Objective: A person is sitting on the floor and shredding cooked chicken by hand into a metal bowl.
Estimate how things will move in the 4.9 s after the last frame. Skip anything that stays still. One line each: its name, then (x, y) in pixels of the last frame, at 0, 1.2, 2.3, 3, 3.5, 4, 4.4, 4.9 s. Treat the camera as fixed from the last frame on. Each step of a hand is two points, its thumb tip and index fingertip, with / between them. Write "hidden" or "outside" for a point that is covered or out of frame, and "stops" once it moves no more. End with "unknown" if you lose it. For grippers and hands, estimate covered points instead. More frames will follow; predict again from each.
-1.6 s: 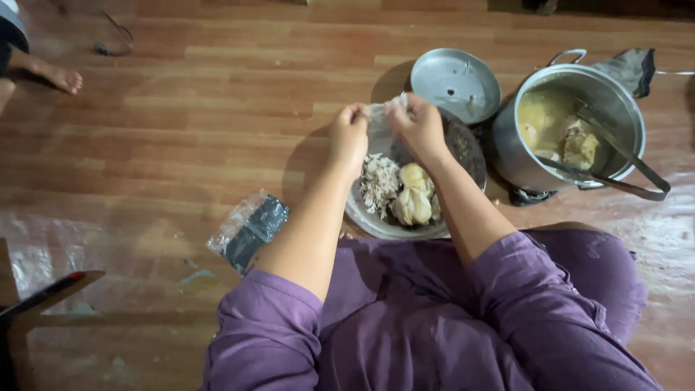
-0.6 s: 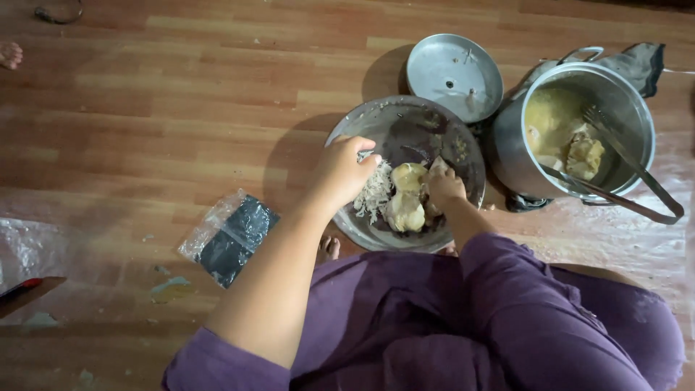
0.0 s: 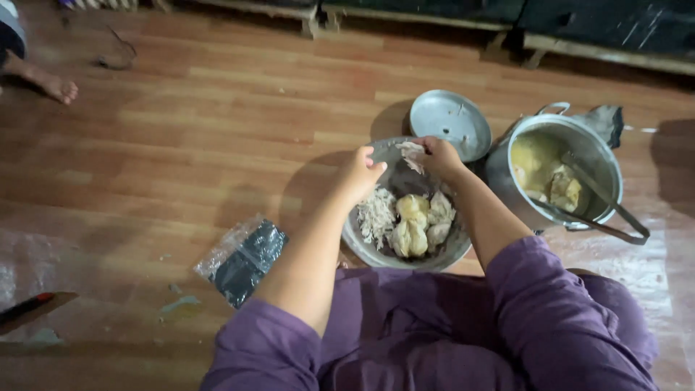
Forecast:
pale piece of cooked chicken: (412, 155) (361, 145) (348, 145) (379, 148) (390, 143) (396, 149) (394, 145) (396, 140)
left hand: (384, 164)/(369, 151) (370, 141)/(364, 142) (364, 145)/(351, 145) (392, 140)/(390, 140) (402, 152)/(390, 149) (399, 153)/(393, 152) (401, 149)/(400, 149) (397, 143)/(392, 142)
right hand: (412, 156)/(412, 143) (381, 214)/(382, 212) (385, 189)/(384, 186) (397, 146)/(394, 141) (402, 146)/(404, 146) (415, 137)/(406, 133) (408, 137)/(406, 133) (410, 141)/(404, 140)

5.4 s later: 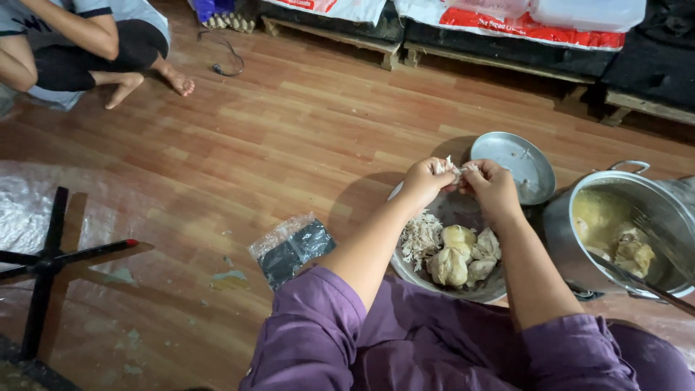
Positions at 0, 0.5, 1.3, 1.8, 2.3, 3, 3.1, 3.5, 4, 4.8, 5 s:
pale piece of cooked chicken: (453, 169) (451, 169) (442, 166) (443, 171) (446, 167) (431, 179) (438, 175) (452, 166) (455, 164) (465, 190) (474, 188)
left hand: (460, 174)/(450, 180) (464, 175)/(457, 170) (448, 169)/(437, 160) (447, 171)/(444, 168) (443, 167)/(442, 170) (432, 180)/(434, 178) (434, 180)/(436, 172) (444, 169)/(447, 157) (454, 172)/(453, 163) (465, 203)/(464, 191) (466, 192)/(468, 184)
right hand: (466, 168)/(460, 169) (471, 168)/(467, 166) (468, 171)/(462, 168) (459, 172)/(458, 169) (474, 166)/(467, 168) (452, 183)/(452, 183) (454, 177)/(454, 177) (454, 170)/(459, 163) (460, 172)/(464, 175) (472, 201)/(471, 197) (499, 186)/(493, 186)

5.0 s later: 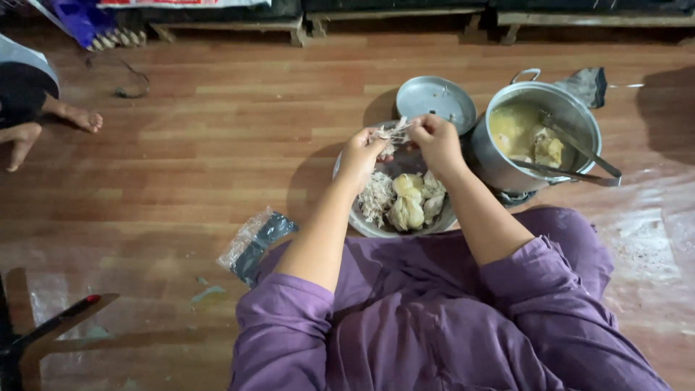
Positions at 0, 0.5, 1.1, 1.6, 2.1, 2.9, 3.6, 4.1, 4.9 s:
pale piece of cooked chicken: (392, 134) (393, 135) (382, 135) (377, 131) (380, 129) (384, 123) (383, 122) (381, 121) (375, 123)
left hand: (386, 140)/(387, 132) (386, 137)/(389, 131) (382, 130)/(380, 129) (378, 134)/(376, 123) (377, 130)/(378, 120) (381, 129)/(373, 109) (377, 129)/(377, 126) (373, 120)/(374, 122) (373, 130)/(373, 121)
right hand: (412, 125)/(408, 126) (414, 121)/(408, 121) (392, 132)/(388, 134) (388, 132)/(384, 131) (386, 131)/(385, 124) (384, 133)/(388, 120) (391, 126)/(391, 115) (398, 120)/(393, 120) (385, 126)/(379, 119)

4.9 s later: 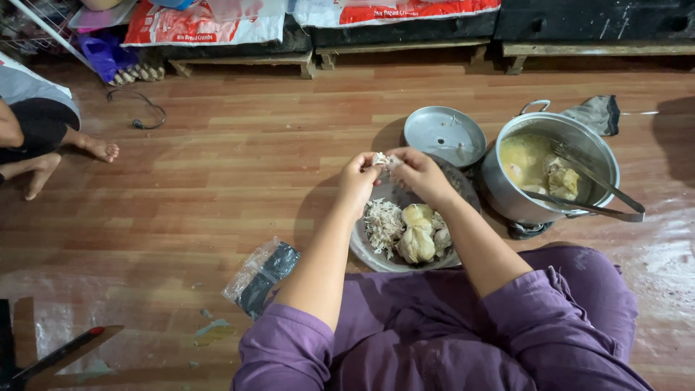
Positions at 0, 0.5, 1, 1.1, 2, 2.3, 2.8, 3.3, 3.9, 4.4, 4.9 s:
pale piece of cooked chicken: (383, 161) (384, 164) (395, 162) (390, 163) (396, 166) (400, 164) (390, 164) (389, 164) (386, 162) (388, 165) (382, 172)
left hand: (382, 166)/(381, 158) (379, 159)/(377, 162) (384, 167)/(384, 162) (384, 164)/(383, 160) (387, 164)/(387, 160) (389, 168)/(384, 156) (387, 163)/(378, 153) (381, 164)/(375, 152) (380, 172)/(362, 145) (383, 170)/(366, 147) (371, 158)/(363, 151)
right hand: (393, 164)/(387, 157) (393, 163)/(388, 164) (412, 156)/(406, 155) (401, 163)/(392, 160) (402, 158)/(395, 156) (412, 157)/(407, 158) (394, 167)/(393, 165) (393, 167)/(394, 164) (391, 170)/(393, 164) (395, 167)/(392, 165) (378, 184)/(382, 168)

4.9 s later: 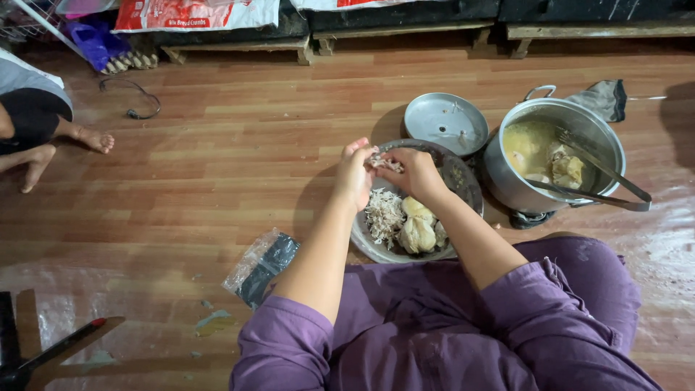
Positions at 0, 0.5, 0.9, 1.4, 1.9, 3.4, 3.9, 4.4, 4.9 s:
thick chunk of cooked chicken: (441, 231) (441, 231) (441, 231) (441, 231) (441, 231) (391, 159) (387, 157) stops
left hand: (371, 147)/(362, 140) (387, 160)/(382, 158) (383, 162)/(386, 164) (376, 175)/(379, 164) (383, 183)/(377, 169) (382, 154)/(356, 148) (393, 156)/(383, 148) (384, 165)/(381, 148) (380, 165)/(373, 151)
right hand: (378, 174)/(382, 158) (384, 169)/(384, 161) (391, 166)/(393, 166) (399, 172)/(397, 166) (404, 182)/(399, 175) (397, 161)/(404, 155) (393, 171)/(389, 149) (393, 178)/(388, 158) (401, 157)/(393, 147)

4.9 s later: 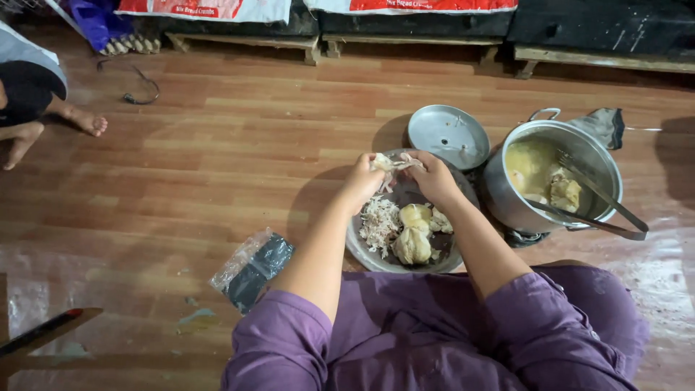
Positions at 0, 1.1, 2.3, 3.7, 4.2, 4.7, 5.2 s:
thick chunk of cooked chicken: (391, 165) (379, 163) (379, 153) stops
left hand: (387, 174)/(380, 158) (393, 163)/(380, 152) (393, 159)/(388, 158) (394, 163)/(389, 157) (390, 160)/(375, 143) (395, 163)/(378, 146) (388, 165)/(375, 145)
right hand: (408, 167)/(400, 156) (395, 173)/(384, 157) (406, 156)/(406, 154) (418, 147)/(414, 150) (412, 149)/(406, 153) (402, 158)/(399, 158) (405, 154)/(401, 153)

